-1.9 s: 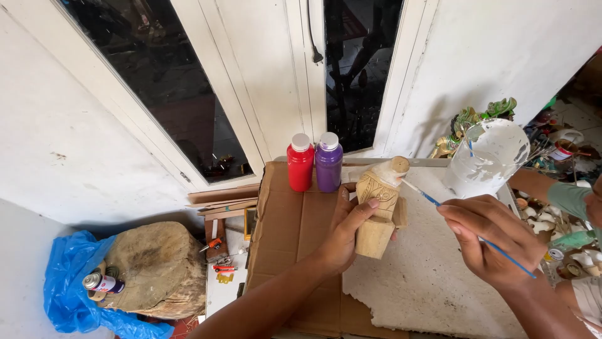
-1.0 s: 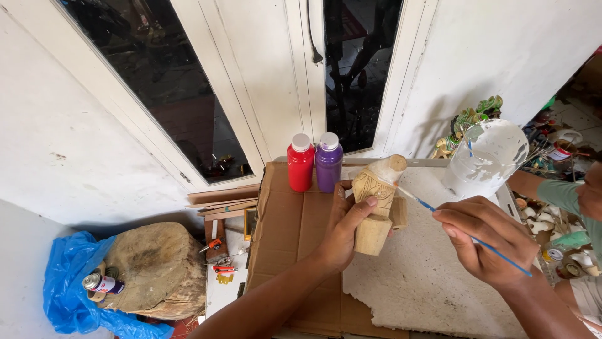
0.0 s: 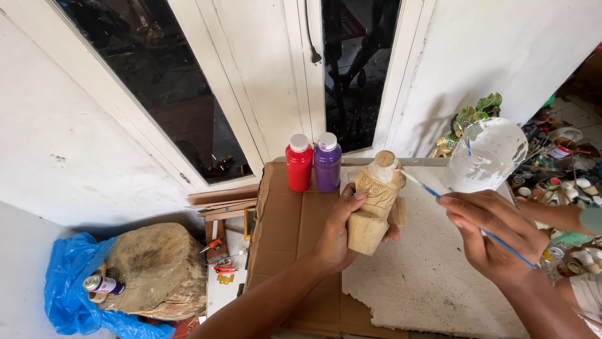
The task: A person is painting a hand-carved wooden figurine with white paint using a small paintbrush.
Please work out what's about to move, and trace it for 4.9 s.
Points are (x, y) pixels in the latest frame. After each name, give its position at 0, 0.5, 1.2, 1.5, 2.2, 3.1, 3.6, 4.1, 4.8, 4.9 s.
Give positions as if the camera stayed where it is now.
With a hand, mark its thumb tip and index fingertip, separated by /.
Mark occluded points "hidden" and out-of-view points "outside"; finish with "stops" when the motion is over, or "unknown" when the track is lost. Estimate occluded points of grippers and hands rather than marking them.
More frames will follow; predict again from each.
small blue paintbrush: (467, 218) (469, 213) (480, 213) (465, 223) (486, 218) (528, 150) (551, 167) (476, 224) (481, 222) (491, 220)
left hand: (365, 194)/(384, 187) (367, 195)/(387, 191) (366, 196)/(390, 190) (367, 197)/(386, 190) (367, 199)/(365, 190) (379, 221)/(359, 184) (373, 203)/(358, 177) (375, 202)/(357, 178) stops
right hand: (458, 214)/(449, 204) (457, 214)/(453, 200) (470, 208)/(461, 194) (457, 221)/(446, 208) (484, 219)/(463, 209) (516, 146)/(530, 169) (554, 176)/(552, 159) (465, 224)/(456, 210) (468, 217)/(456, 206) (480, 212)/(465, 203)

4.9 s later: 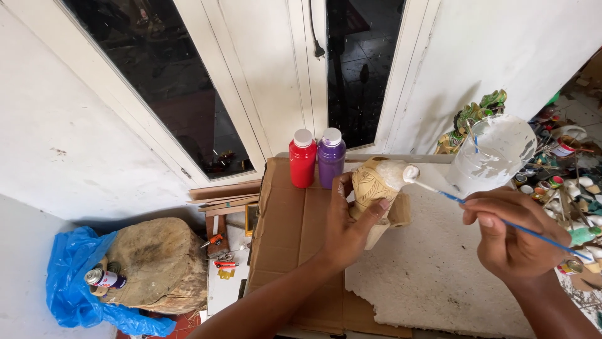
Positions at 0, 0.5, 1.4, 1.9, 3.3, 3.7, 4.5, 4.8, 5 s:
small blue paintbrush: (499, 218) (509, 207) (508, 201) (510, 196) (512, 184) (511, 183) (510, 199) (500, 200) (509, 196)
right hand: (488, 211)/(472, 201) (501, 197)/(483, 190) (506, 196)/(487, 191) (508, 193)/(494, 193) (522, 182)/(500, 180) (511, 182)/(493, 181) (511, 198)/(492, 188) (494, 199)/(474, 193) (508, 196)/(489, 189)

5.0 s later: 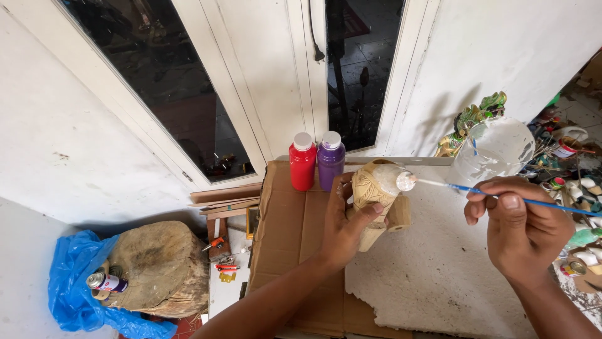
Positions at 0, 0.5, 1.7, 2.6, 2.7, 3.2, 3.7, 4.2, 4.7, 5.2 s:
small blue paintbrush: (507, 197) (503, 192) (502, 193) (497, 198) (498, 196) (490, 195) (480, 195) (474, 198) (471, 201) (470, 209)
left hand: (379, 206)/(368, 182) (380, 206)/(369, 183) (380, 207)/(368, 183) (374, 202)/(373, 179) (375, 204)/(375, 180) (374, 202)/(381, 187) (369, 201)/(371, 186) (370, 201)/(378, 185) stops
right hand: (507, 197)/(487, 190) (505, 193)/(486, 188) (499, 192)/(479, 188) (499, 200)/(481, 193) (498, 199)/(480, 189) (488, 193)/(469, 184) (481, 196)/(464, 183) (475, 200)/(457, 186) (470, 203)/(454, 189) (467, 207)/(454, 193)

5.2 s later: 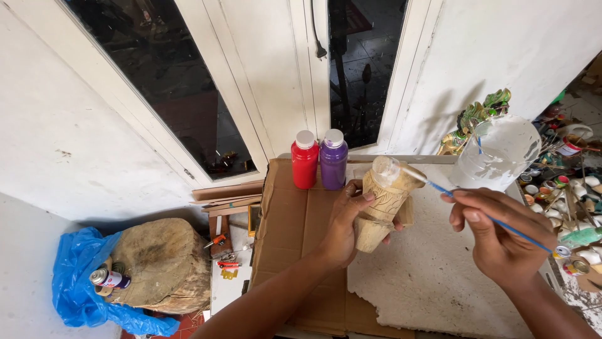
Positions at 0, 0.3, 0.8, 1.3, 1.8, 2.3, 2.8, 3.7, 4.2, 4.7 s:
small blue paintbrush: (475, 209) (461, 218) (475, 214) (476, 214) (474, 216) (464, 223) (479, 229) (461, 234) (473, 235) (476, 229)
left hand: (373, 198)/(379, 188) (373, 198)/(380, 187) (375, 199)/(384, 188) (374, 197)/(390, 188) (371, 194)/(392, 192) (371, 195)/(395, 194) (372, 194)/(392, 192) (375, 197)/(392, 193) (373, 196)/(390, 193) (375, 198)/(396, 194)
right hand: (472, 207)/(459, 193) (457, 219)/(443, 206) (470, 210)/(451, 202) (467, 210)/(448, 206) (471, 214)/(453, 209) (454, 224)/(443, 211) (467, 223)/(450, 218) (447, 232)/(433, 220) (456, 229)/(442, 224) (463, 225)/(454, 215)

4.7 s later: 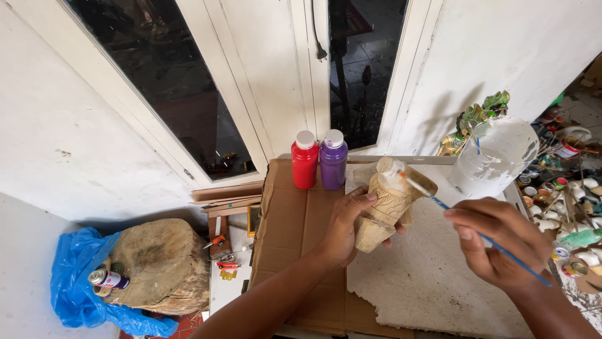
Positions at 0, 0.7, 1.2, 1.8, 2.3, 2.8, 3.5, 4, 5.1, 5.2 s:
small blue paintbrush: (475, 229) (469, 229) (529, 211) (554, 148) (550, 147) (574, 166) (495, 226) (492, 222) (491, 222) (490, 212)
left hand: (375, 198)/(396, 194) (372, 196)/(398, 195) (368, 194)/(394, 193) (377, 201)/(391, 191) (378, 202)/(392, 192) (384, 205)/(394, 194) (383, 205)/(397, 198) (386, 208)/(401, 200) stops
right hand: (462, 225)/(453, 215) (458, 226)/(440, 218) (520, 202)/(496, 191) (539, 143)/(539, 144) (536, 142)/(543, 156) (584, 172)/(567, 162) (482, 221)/(467, 208) (477, 218)/(463, 206) (477, 214)/(462, 202) (483, 206)/(469, 194)

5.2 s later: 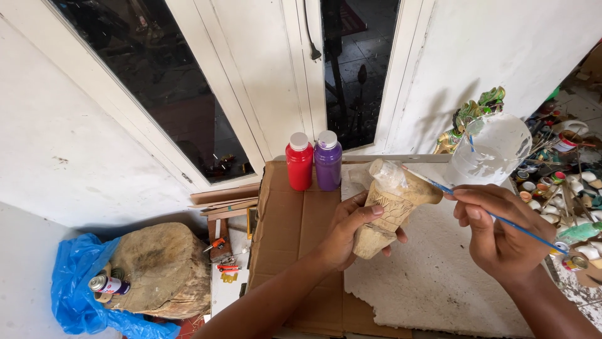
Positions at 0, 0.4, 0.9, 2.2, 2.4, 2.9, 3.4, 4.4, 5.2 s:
carved wooden figurine: (388, 206) (388, 206) (386, 205) (390, 210) (392, 211) (392, 213) (391, 214) (397, 221) (400, 227)
small blue paintbrush: (483, 210) (481, 212) (486, 216) (488, 243) (474, 243) (494, 251) (491, 239) (519, 243) (517, 259)
left hand: (383, 211)/(397, 198) (382, 209)/(398, 198) (377, 207)/(398, 201) (385, 209)/(400, 207) (388, 211)/(401, 212) (389, 214)/(403, 212) (387, 213)/(403, 211) (394, 222)/(411, 214) (400, 226)/(411, 228)
right hand: (476, 204)/(462, 192) (473, 207)/(458, 196) (476, 211)/(456, 203) (471, 238)/(452, 225) (462, 233)/(442, 222) (476, 241)/(455, 227) (477, 229)/(454, 219) (502, 237)/(482, 221) (488, 247)/(469, 231)

